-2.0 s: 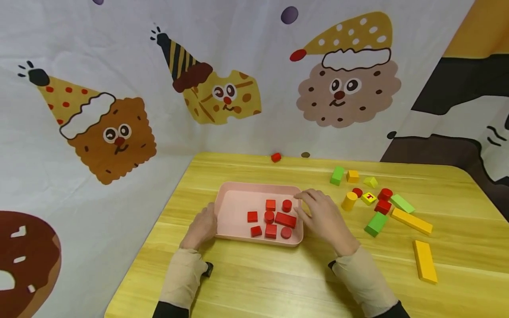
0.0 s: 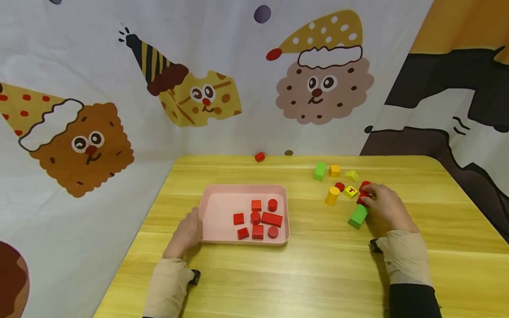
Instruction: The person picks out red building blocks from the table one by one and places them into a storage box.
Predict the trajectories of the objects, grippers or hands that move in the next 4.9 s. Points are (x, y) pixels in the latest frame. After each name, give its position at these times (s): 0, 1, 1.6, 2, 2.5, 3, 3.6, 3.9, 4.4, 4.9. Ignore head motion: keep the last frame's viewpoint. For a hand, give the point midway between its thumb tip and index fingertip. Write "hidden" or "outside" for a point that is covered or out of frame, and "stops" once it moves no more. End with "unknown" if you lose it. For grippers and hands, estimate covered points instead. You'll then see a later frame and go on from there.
red cube block: (363, 199) (366, 199) (370, 192) (362, 182) (338, 178) (303, 185) (281, 188) (270, 190) (259, 188) (253, 187)
right hand: (364, 195) (365, 199) (369, 192) (363, 182) (338, 177) (302, 186) (278, 190) (268, 191) (257, 190) (251, 189)

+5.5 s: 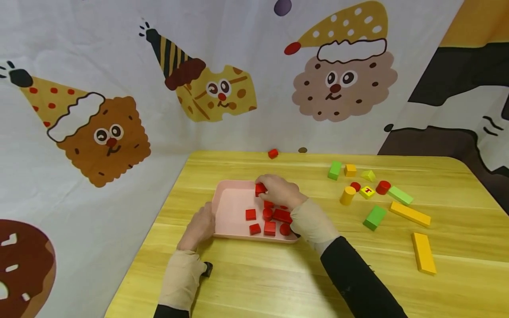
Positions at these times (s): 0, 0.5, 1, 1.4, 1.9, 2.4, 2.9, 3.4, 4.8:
red cube block: (261, 189) (258, 195) (256, 198) stops
right hand: (259, 191) (257, 199) (257, 204) (257, 204) (256, 196) (263, 190) (276, 193) (295, 194) (349, 194)

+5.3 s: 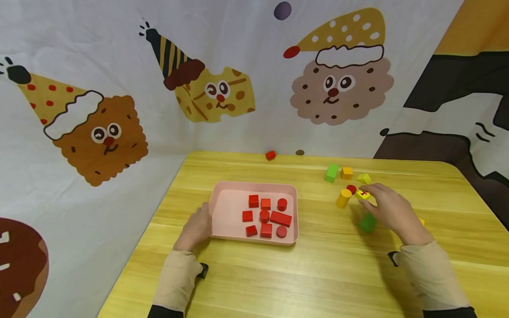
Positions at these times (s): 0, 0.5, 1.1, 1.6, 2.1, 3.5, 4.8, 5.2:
red cylinder block: (378, 190) (378, 190) (378, 190) (378, 190) (378, 190) (380, 192) (359, 179) (342, 181)
right hand: (362, 197) (378, 198) (384, 198) (384, 194) (380, 191) (381, 191) (359, 181) (343, 184)

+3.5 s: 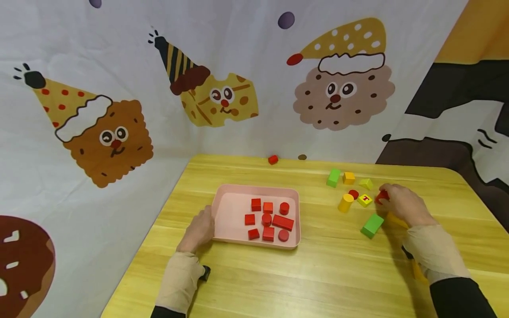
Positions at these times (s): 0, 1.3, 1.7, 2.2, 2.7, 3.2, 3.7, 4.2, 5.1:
red cylinder block: (382, 196) (361, 183) (345, 185) (324, 190) (302, 202) (277, 204) (254, 211) (239, 223) (233, 230)
right hand: (383, 196) (361, 185) (345, 188) (324, 192) (301, 204) (274, 208) (252, 214) (237, 225) (231, 232)

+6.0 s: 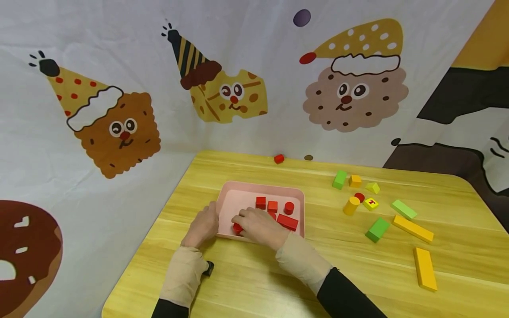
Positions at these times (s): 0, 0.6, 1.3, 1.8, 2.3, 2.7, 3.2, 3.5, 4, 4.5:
right hand: (238, 229) (258, 221) (303, 214) (326, 213) (356, 206) (368, 201) (363, 200) stops

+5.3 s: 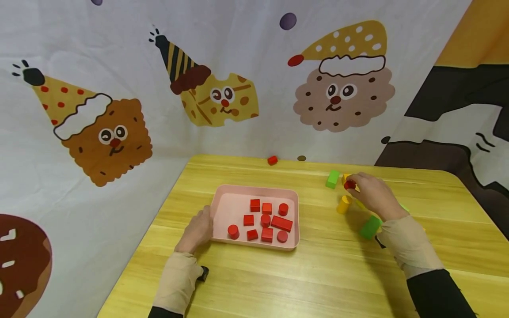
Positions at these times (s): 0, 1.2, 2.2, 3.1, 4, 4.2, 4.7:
short red cylinder block: (350, 185) (310, 191) (288, 196) (280, 199) stops
right hand: (350, 189) (310, 193) (287, 199) (280, 202) (281, 205) (281, 204) (288, 198)

